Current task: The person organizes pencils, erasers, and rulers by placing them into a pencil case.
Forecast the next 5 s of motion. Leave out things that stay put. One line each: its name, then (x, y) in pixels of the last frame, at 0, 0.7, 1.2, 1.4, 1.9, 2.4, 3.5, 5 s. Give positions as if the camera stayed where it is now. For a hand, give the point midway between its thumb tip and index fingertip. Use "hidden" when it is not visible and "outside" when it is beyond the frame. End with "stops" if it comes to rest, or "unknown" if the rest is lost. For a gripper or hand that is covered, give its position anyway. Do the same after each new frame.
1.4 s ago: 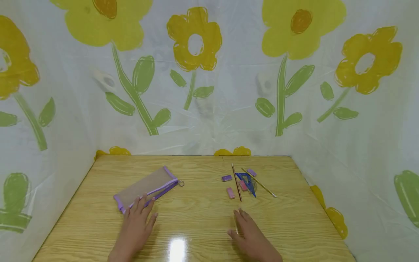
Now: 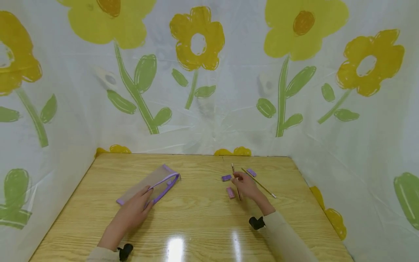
mesh pencil case with purple trim: (150, 187) (164, 185) (160, 186) (161, 185) (170, 184) (170, 184) (171, 185) (174, 185)
purple eraser: (226, 178) (226, 178) (222, 180) (221, 181) (221, 181) (220, 181) (217, 179) (202, 183)
left hand: (150, 196) (156, 187) (151, 186) (155, 185) (162, 180) (162, 181) (161, 183) (165, 183)
right hand: (231, 177) (229, 180) (223, 180) (221, 181) (221, 183) (219, 183) (216, 181) (200, 187)

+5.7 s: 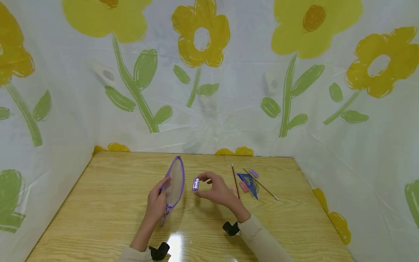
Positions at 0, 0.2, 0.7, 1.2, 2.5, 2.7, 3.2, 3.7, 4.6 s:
purple eraser: (196, 184) (194, 183) (187, 180) (183, 179) (171, 194) stops
right hand: (194, 188) (191, 186) (185, 183) (182, 181) (191, 188) (194, 191) (205, 196) (213, 196) (228, 198)

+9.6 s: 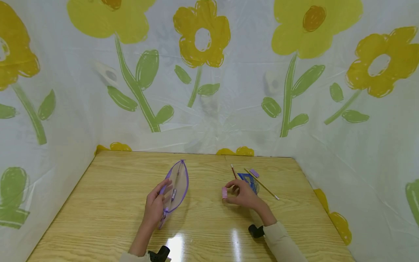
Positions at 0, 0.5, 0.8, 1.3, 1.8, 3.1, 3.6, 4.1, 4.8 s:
light pink eraser: (225, 192) (219, 190) (216, 189) (210, 188) (202, 184) (189, 176) (185, 173) (175, 185) (175, 186)
right hand: (224, 196) (218, 194) (215, 191) (209, 190) (201, 187) (187, 180) (182, 175) (184, 174) (198, 183)

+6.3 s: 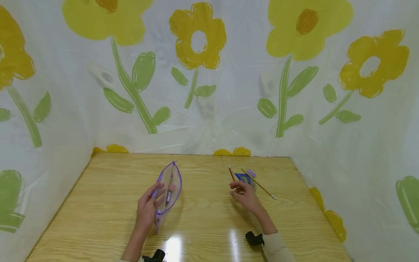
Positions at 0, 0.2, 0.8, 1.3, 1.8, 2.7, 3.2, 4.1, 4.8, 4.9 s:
bright pink eraser: (241, 186) (241, 186) (241, 186) (241, 186) (241, 186) (240, 186) (239, 183) (233, 187) (217, 193) (214, 194)
right hand: (229, 190) (232, 189) (241, 188) (244, 187) (241, 186) (239, 188) (239, 186) (232, 190) (215, 197) (213, 197)

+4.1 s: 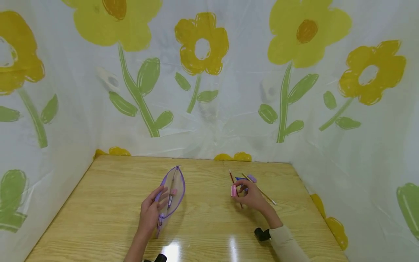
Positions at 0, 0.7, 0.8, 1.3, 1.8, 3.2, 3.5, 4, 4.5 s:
bright pink eraser: (234, 191) (218, 196) (215, 197) (205, 195) (195, 186) (181, 175) (178, 181) (173, 187) (175, 187)
right hand: (233, 194) (216, 200) (214, 201) (202, 198) (193, 189) (180, 177) (179, 177) (185, 178) (203, 187)

